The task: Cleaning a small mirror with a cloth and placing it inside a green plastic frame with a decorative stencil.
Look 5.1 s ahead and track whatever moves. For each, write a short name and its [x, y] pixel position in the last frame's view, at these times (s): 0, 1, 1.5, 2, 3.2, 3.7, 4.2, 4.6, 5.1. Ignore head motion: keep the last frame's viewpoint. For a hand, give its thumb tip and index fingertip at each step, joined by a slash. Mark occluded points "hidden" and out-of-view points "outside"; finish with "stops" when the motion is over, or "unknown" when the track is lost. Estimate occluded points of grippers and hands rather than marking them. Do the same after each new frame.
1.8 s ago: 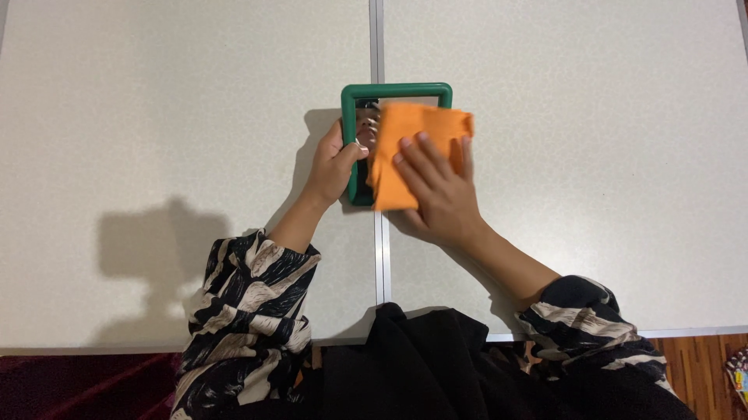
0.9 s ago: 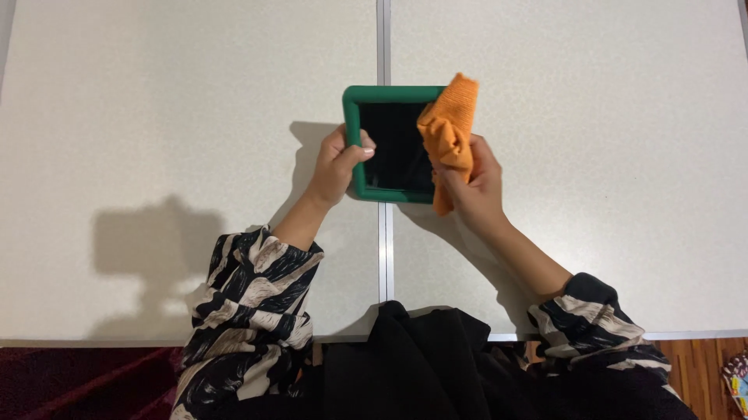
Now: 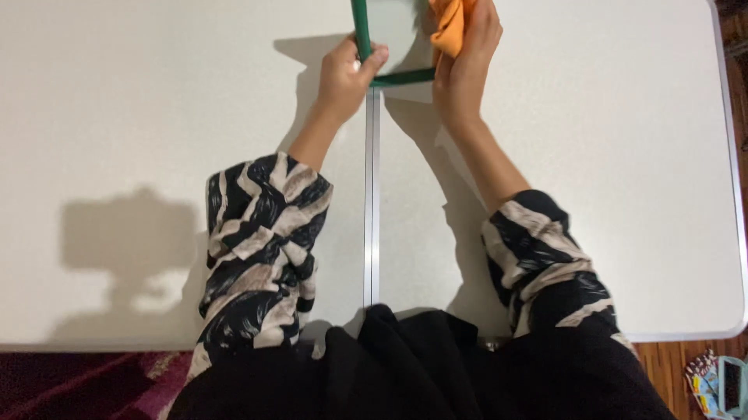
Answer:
small green-framed mirror: [401, 26] [386, 22] [387, 21] [389, 19] [390, 13] stops
orange cloth: [451, 21] [402, 65] [411, 54] [399, 62] [380, 66] [392, 70] [394, 65] [394, 61] [401, 57]
left hand: [386, 55]/[382, 51] [358, 42]/[352, 30] [359, 41]/[354, 29] [361, 35]/[354, 27] [361, 33]/[354, 23] [360, 31]/[353, 19] [361, 34]/[347, 0] [364, 37]/outside [363, 39]/outside
right hand: [448, 37]/[462, 1] [382, 113]/[376, 88] [385, 100]/[377, 60] [379, 122]/[370, 65] [372, 106]/[372, 66] [378, 98]/[386, 63] [382, 97]/[391, 56] [381, 97]/[400, 49] [396, 82]/[408, 46]

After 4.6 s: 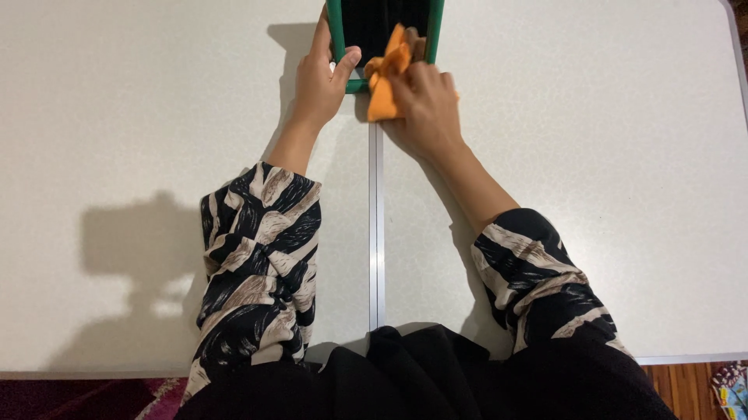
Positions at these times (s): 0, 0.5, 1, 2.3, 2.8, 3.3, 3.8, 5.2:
orange cloth: [390, 76] [398, 72] [394, 77] [405, 63] [405, 64] [389, 76] [380, 91] [391, 80]
right hand: [378, 111]/[396, 64] [393, 96]/[405, 61] [383, 110]/[400, 67] [404, 82]/[412, 55] [374, 101]/[408, 62] [374, 114]/[387, 80] [371, 130]/[378, 92] [375, 114]/[397, 78]

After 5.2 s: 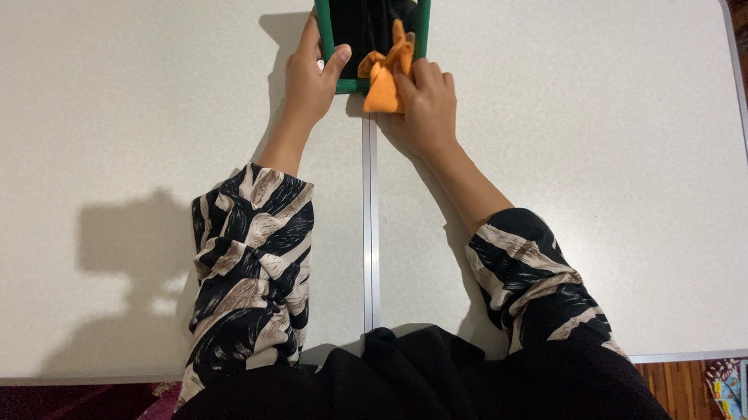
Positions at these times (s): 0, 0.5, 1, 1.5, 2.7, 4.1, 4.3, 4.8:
small green-framed mirror: [373, 26] [373, 23] [374, 25] [374, 20] [371, 12] [399, 98] [407, 92] [395, 109]
orange cloth: [388, 72] [398, 57] [388, 72] [390, 73] [491, 36] [444, 88] [493, 1] [398, 89]
left hand: [351, 49]/[327, 2] [351, 50]/[327, 2] [352, 50]/[328, 2] [351, 49]/[328, 1] [346, 51]/[341, 45] [390, 101]/[396, 71] [393, 96]/[397, 64] [372, 87]/[385, 73]
right hand: [372, 107]/[395, 70] [396, 85]/[410, 54] [374, 119]/[385, 77] [380, 110]/[392, 79] [457, 65]/[463, 46] [476, 69]/[448, 93] [535, 3]/[483, 25] [402, 124]/[405, 98]

